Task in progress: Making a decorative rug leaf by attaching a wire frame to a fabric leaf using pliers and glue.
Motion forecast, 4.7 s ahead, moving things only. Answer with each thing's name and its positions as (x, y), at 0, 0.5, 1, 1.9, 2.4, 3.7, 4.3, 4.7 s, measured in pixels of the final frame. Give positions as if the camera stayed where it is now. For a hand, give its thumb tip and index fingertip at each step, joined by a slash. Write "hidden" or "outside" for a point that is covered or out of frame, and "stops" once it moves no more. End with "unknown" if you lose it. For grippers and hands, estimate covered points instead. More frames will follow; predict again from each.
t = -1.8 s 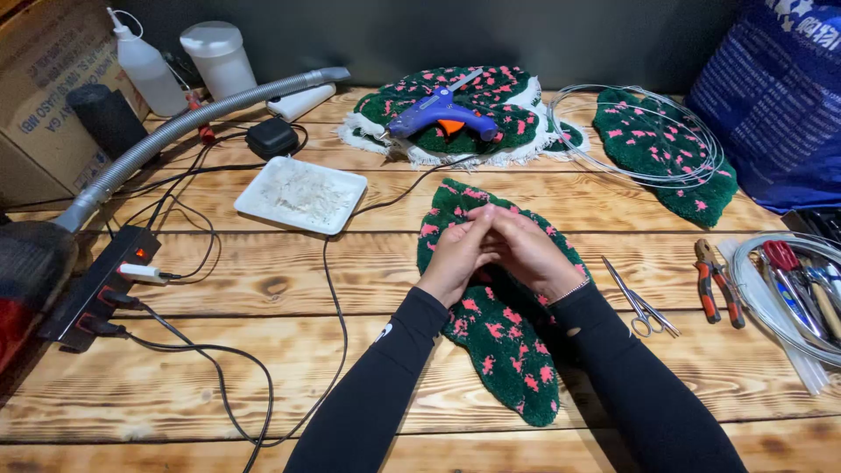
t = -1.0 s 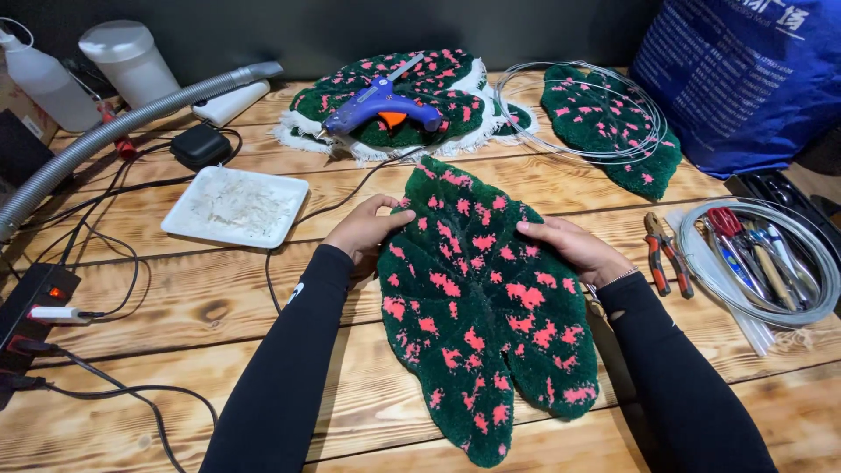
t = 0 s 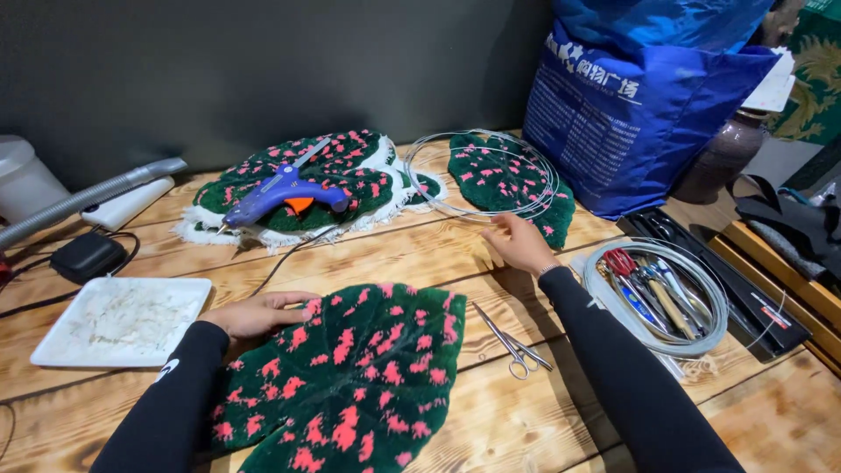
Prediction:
trimmed green and pink tufted leaf: (352, 381) (383, 375) (383, 375) (394, 393) (517, 185) stops
loose coil of thin wire: (481, 175) (488, 170) (446, 188) (206, 116) (196, 83) (186, 154) outside outside
blue hot glue gun: (285, 193) (285, 193) (285, 193) (285, 193) (285, 193) (285, 187) (252, 215) (235, 260)
left hand: (312, 313)/(329, 306) (373, 260)/(369, 259) (339, 149)/(365, 164) outside/(40, 151) outside/(59, 158) outside/(34, 244) outside outside
right hand: (482, 233)/(490, 231) (482, 208)/(493, 211) (470, 260)/(479, 259) (482, 331)/(456, 299) (588, 203)/(575, 192) (340, 190)/(349, 184) (297, 228)/(316, 228) (296, 260)/(317, 261)

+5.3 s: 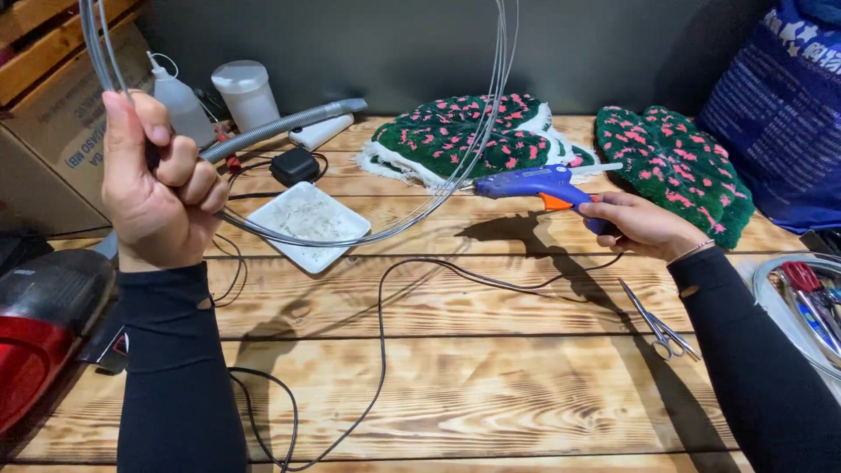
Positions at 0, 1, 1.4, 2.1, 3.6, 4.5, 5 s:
loose coil of thin wire: (302, 79) (78, 89) (97, 88) (124, 93) (182, 59) (430, 109) (488, 152)
blue hot glue gun: (541, 185) (223, 178) (246, 178) (235, 187) stops
green and pink leaf with white fringe: (460, 139) (460, 139) (460, 139) (460, 139) (506, 148) (484, 306) (472, 298)
left hand: (94, 100)/(158, 156) outside outside outside outside/(27, 173) (238, 119)/(279, 166) (345, 156)/(367, 188)
right hand: (582, 206)/(584, 217) (272, 198)/(281, 200) (270, 192)/(284, 199) (282, 170)/(287, 174) (545, 37)/(549, 25) (565, 306)/(584, 297) (583, 337)/(564, 343)

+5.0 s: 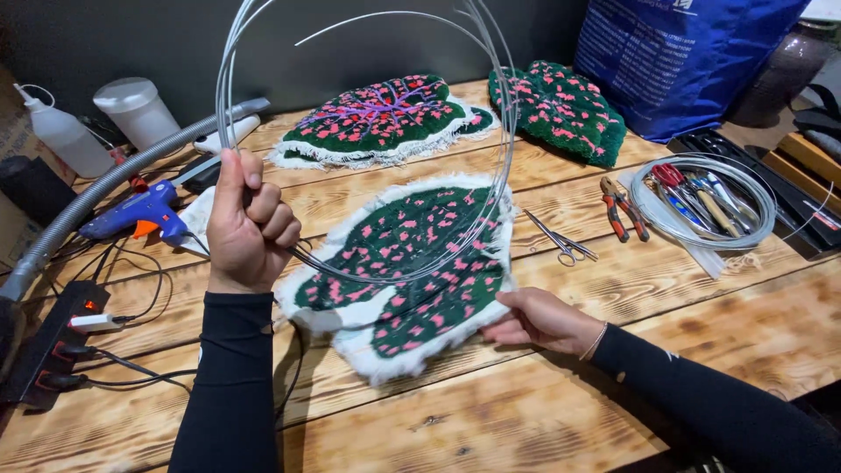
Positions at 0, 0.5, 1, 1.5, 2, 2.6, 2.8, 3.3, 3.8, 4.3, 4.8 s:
loose coil of thin wire: (365, 125) (374, 149) (401, 147) (416, 147) (408, 147) (363, 230) (390, 271) (446, 283) (426, 232) (384, 211) (369, 211)
small steel scissors: (560, 239) (551, 239) (545, 241) (630, 194) (692, 174) hidden hidden hidden hidden hidden hidden
left hand: (219, 154)/(251, 182) (245, 176)/(271, 201) (284, 165)/(307, 191) (303, 165)/(323, 189) (297, 166)/(316, 192) (235, 240)/(250, 259) (275, 280)/(290, 293) (337, 260)/(350, 278) (322, 250)/(323, 241) (269, 225)/(274, 211) (254, 220)/(265, 205)
right hand: (511, 284)/(496, 294) (571, 240)/(570, 237) (554, 260)/(569, 255) (637, 208)/(635, 205) (696, 186)/(702, 177) (491, 191)/(481, 184) (484, 232)/(482, 222) (543, 262)/(547, 257) (535, 216)/(541, 195) (491, 180)/(497, 163) (479, 164)/(472, 165)

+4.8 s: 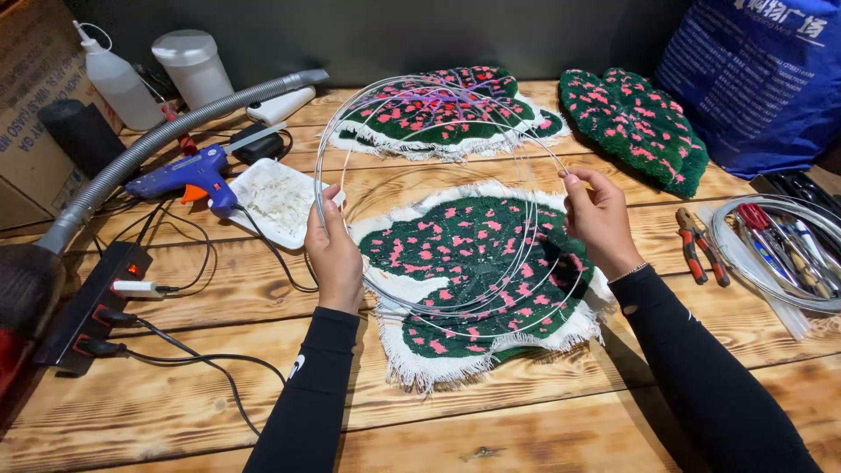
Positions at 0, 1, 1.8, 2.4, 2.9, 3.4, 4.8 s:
loose coil of thin wire: (444, 210) (439, 163) (412, 138) (348, 127) (336, 123) (341, 102) (455, 190)
left hand: (327, 203)/(337, 188) (281, 188)/(316, 196) (246, 195)/(280, 199) (169, 189)/(216, 190) (131, 186)/(191, 194) (9, 60)/(126, 103) unknown
right hand: (569, 178)/(559, 178) (610, 184)/(605, 192) (647, 179)/(633, 217) (575, 202)/(569, 203) (572, 172)/(567, 164) (594, 122)/(582, 112) (617, 115)/(588, 125)

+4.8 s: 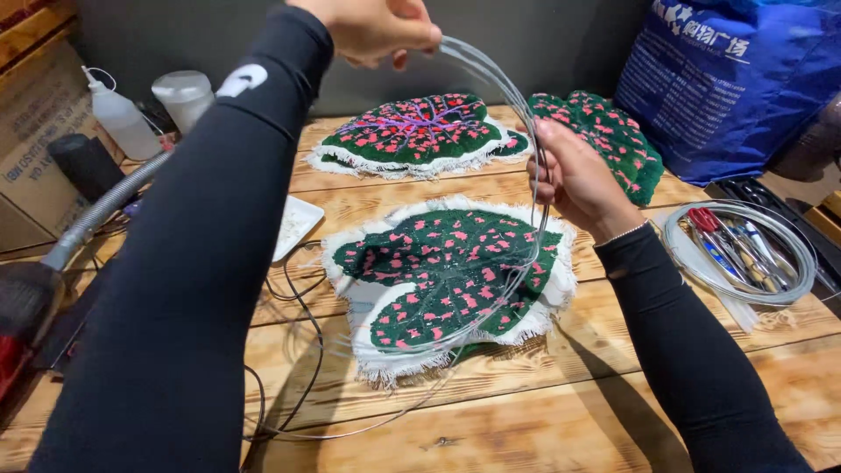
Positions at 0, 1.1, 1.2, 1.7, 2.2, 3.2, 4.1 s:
loose coil of thin wire: (410, 197) (467, 249) (476, 248) (505, 219) (486, 235) (502, 194) (492, 180)
right hand: (544, 126)/(523, 135) (570, 184)/(563, 199) (585, 184)/(576, 197) (618, 150)/(611, 163) (577, 171)/(575, 186) (626, 125)/(610, 144) (617, 130)/(605, 140)

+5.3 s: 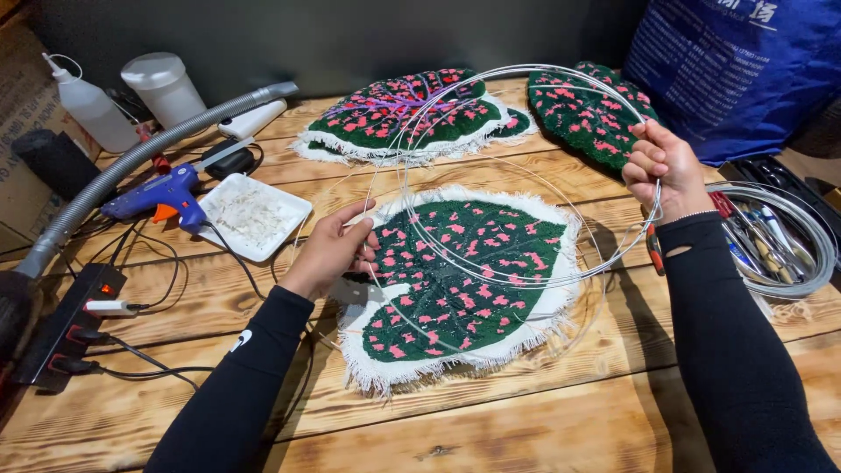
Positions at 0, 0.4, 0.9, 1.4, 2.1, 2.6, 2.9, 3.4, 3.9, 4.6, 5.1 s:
loose coil of thin wire: (519, 184) (504, 203) (494, 237) (487, 245) (484, 245) (478, 236) (476, 236) (476, 254) (526, 240) (539, 142) (523, 146)
green and pink leaf with white fringe: (455, 279) (455, 279) (455, 279) (455, 279) (455, 279) (455, 279) (447, 277) (455, 281) (471, 289) (481, 284) (481, 284)
left hand: (369, 223)/(373, 204) (379, 235)/(382, 221) (382, 248)/(389, 247) (383, 242)/(391, 247) (310, 272)/(304, 253) (316, 284)/(306, 281) (312, 269)/(311, 266) (338, 261)/(328, 248) (343, 249)/(343, 216) (363, 176)/(366, 175) (399, 199)/(386, 184)
right hand: (653, 117)/(645, 129) (620, 129)/(614, 139) (579, 186)/(584, 196) (568, 223)/(580, 208) (570, 201)/(568, 197) (570, 191)/(568, 201) (560, 194)/(558, 202) (553, 238)/(569, 240) (628, 234)/(630, 234) (658, 100)/(643, 99) (620, 120)/(610, 118)

